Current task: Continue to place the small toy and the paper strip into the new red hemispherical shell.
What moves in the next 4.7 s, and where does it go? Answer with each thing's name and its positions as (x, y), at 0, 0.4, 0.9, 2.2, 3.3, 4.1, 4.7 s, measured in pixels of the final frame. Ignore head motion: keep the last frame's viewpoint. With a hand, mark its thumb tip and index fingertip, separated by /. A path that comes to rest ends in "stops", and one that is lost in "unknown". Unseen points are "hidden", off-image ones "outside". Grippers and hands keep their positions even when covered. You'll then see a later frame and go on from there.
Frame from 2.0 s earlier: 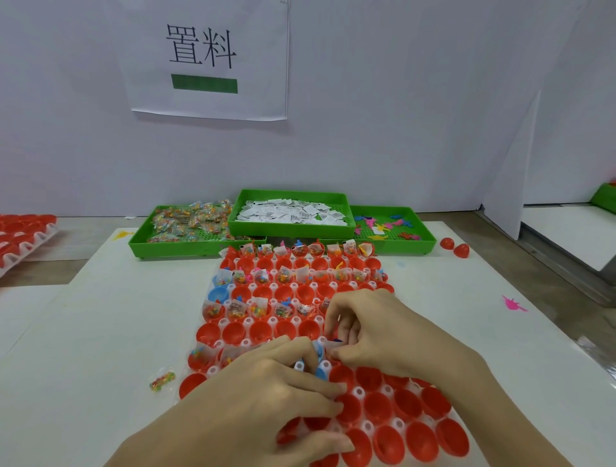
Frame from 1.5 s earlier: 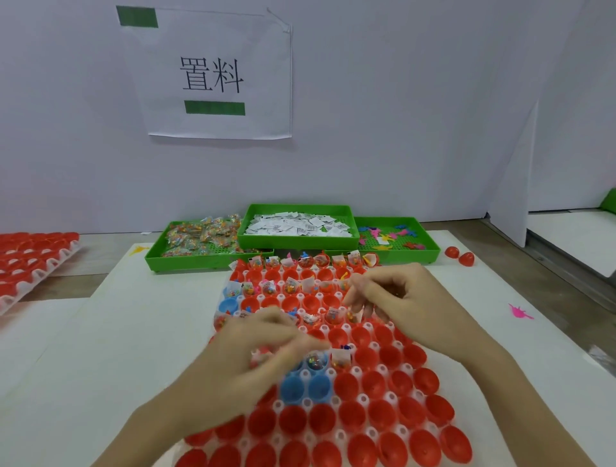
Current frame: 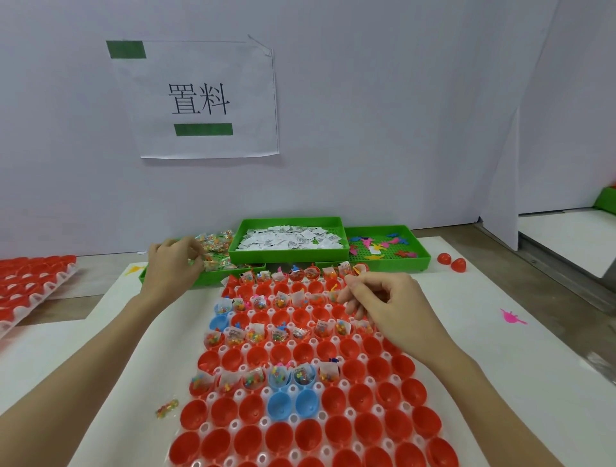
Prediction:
clear packet of colorful beads: (202, 255) (213, 258) (264, 311) (226, 291) (218, 290) (257, 320) (258, 320)
white paper strip: hidden hidden hidden (304, 243) (315, 237) (261, 317) (257, 317)
left hand: (198, 257)/(200, 255) (222, 259)/(215, 253) (268, 321)/(264, 311) (227, 296)/(220, 292) (219, 294)/(214, 288) (261, 327)/(258, 297) (256, 325)/(257, 313)
right hand: (347, 275)/(339, 298) (348, 277)/(340, 300) (353, 277)/(342, 284) (300, 247)/(301, 242) (313, 235)/(316, 228) (261, 298)/(261, 290) (365, 250)/(367, 245)

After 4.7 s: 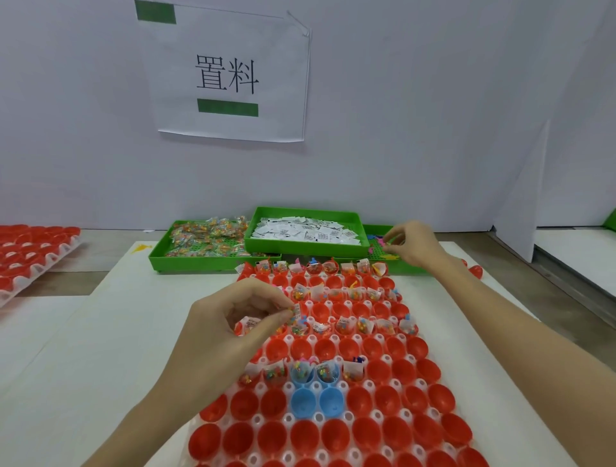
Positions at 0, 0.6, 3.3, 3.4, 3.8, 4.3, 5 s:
clear packet of colorful beads: (295, 312) (292, 313) (372, 370) (377, 371) stops
white paper strip: (295, 309) (293, 311) (370, 369) (374, 372) stops
small yellow plastic toy: (389, 256) (392, 242) (374, 367) (380, 369) stops
right hand: (383, 248)/(385, 244) (391, 240)/(396, 237) (367, 370)/(376, 367) (371, 342)/(377, 352) (377, 287)/(370, 318) (389, 274)/(381, 303) (392, 275)/(385, 305)

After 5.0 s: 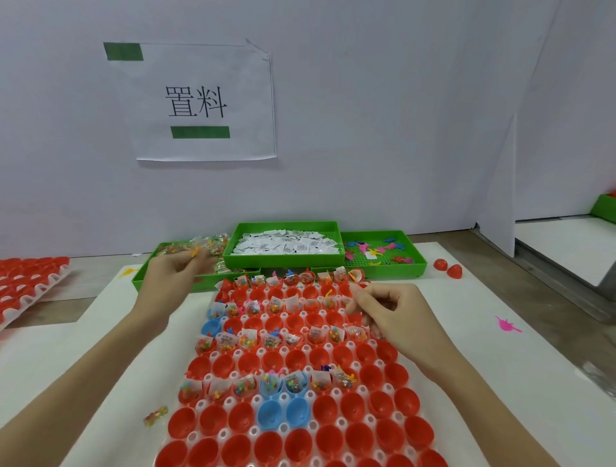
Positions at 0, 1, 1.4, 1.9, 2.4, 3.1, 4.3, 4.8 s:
clear packet of colorful beads: (199, 248) (228, 320) (215, 316) (225, 324) (229, 324) (268, 343) (254, 344) (253, 342)
white paper strip: hidden hidden (298, 248) (298, 247) (307, 237) (267, 337) (248, 343) (247, 340)
small yellow plastic toy: hidden hidden hidden hidden hidden (344, 255) (371, 253) (374, 242)
left hand: (207, 249)/(216, 254) (243, 322)/(252, 307) (236, 317)/(227, 304) (246, 325)/(234, 320) (243, 330)/(237, 317) (264, 351)/(268, 335) (261, 347)/(266, 331) (259, 345)/(262, 328)
right hand: (353, 283)/(347, 312) (291, 242)/(282, 241) (298, 250)/(300, 248) (297, 252)/(303, 252) (310, 231)/(305, 232) (284, 340)/(270, 336) (378, 262)/(380, 263) (377, 247)/(376, 241)

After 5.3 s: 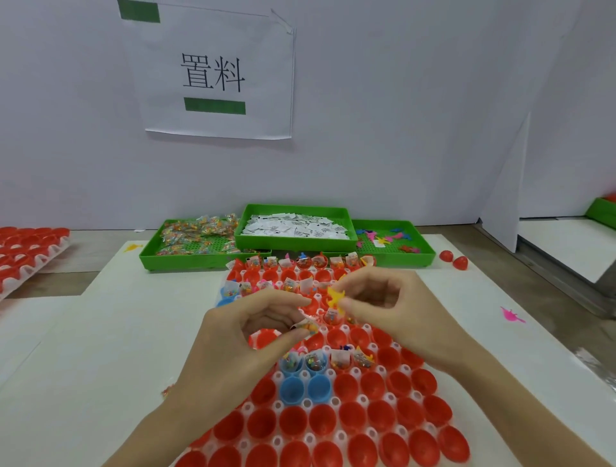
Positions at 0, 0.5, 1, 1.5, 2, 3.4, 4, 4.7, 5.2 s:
clear packet of colorful beads: (308, 326) (319, 332) (384, 344) (384, 354) hidden (388, 357) stops
white paper strip: (304, 324) (315, 331) (381, 346) (381, 354) hidden (385, 357) stops
small yellow plastic toy: (335, 298) (329, 330) (388, 340) (391, 350) hidden (390, 354) stops
clear packet of colorful beads: hidden hidden hidden hidden hidden hidden (207, 245) (219, 224) (285, 284)
left hand: (307, 335)/(308, 299) (324, 341)/(328, 293) (427, 404)/(414, 397) (424, 432)/(407, 418) (420, 441)/(406, 428) (205, 248)/(206, 246) (202, 248)/(204, 245) (218, 230)/(212, 223) (268, 292)/(281, 281)
right hand: (340, 303)/(334, 294) (333, 333)/(327, 322) (387, 342)/(388, 338) (385, 357)/(387, 352) (385, 354)/(381, 354) (376, 289)/(376, 310) (382, 283)/(381, 304) (383, 283)/(383, 304) (362, 278)/(356, 255)

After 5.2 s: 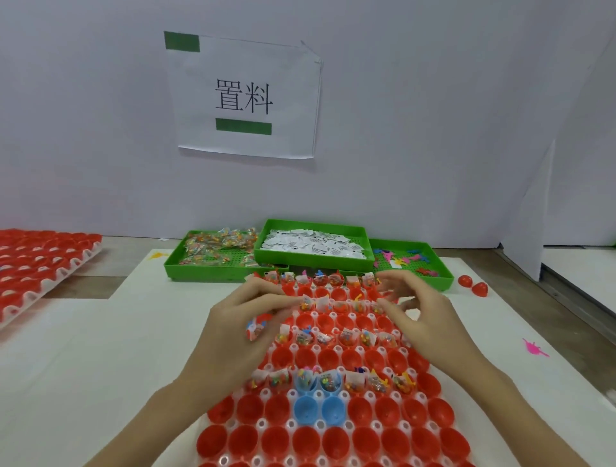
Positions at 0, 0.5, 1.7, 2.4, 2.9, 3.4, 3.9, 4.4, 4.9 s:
clear packet of colorful beads: (304, 302) (286, 314) (281, 305) (283, 305) (282, 305) (283, 300) (301, 327) stops
white paper strip: hidden hidden (342, 247) (347, 248) (348, 234) (330, 260) (305, 323) (296, 318) (296, 322)
left hand: (286, 309)/(300, 299) (267, 317)/(281, 320) (264, 309)/(279, 316) (258, 320)/(281, 318) (260, 321)/(278, 322) (279, 304)/(280, 290) (305, 330)/(305, 303) (299, 328)/(301, 315) (299, 334)/(301, 320)
right hand: (379, 300)/(374, 277) (345, 251)/(338, 237) (340, 245)/(348, 246) (347, 248)/(354, 247) (359, 245)/(356, 233) (333, 259)/(334, 259) (323, 319)/(307, 318) (422, 257)/(412, 259) (423, 274)/(426, 272)

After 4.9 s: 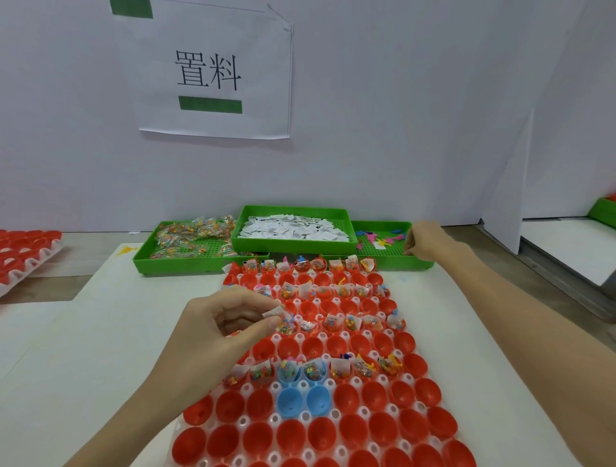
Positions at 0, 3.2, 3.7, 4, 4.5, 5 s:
clear packet of colorful beads: (281, 317) (415, 365) (416, 365) (415, 366) (422, 366) (422, 366)
white paper strip: (275, 312) (414, 363) (415, 362) (414, 363) (422, 361) (422, 361)
small red plastic toy: (408, 250) (419, 367) (418, 368) (417, 369) (423, 368) (423, 368)
right hand: (407, 254)/(409, 252) (408, 363)/(408, 360) (405, 347)/(408, 352) (405, 359)/(406, 352) (413, 330)/(412, 339) (394, 290)/(391, 318)

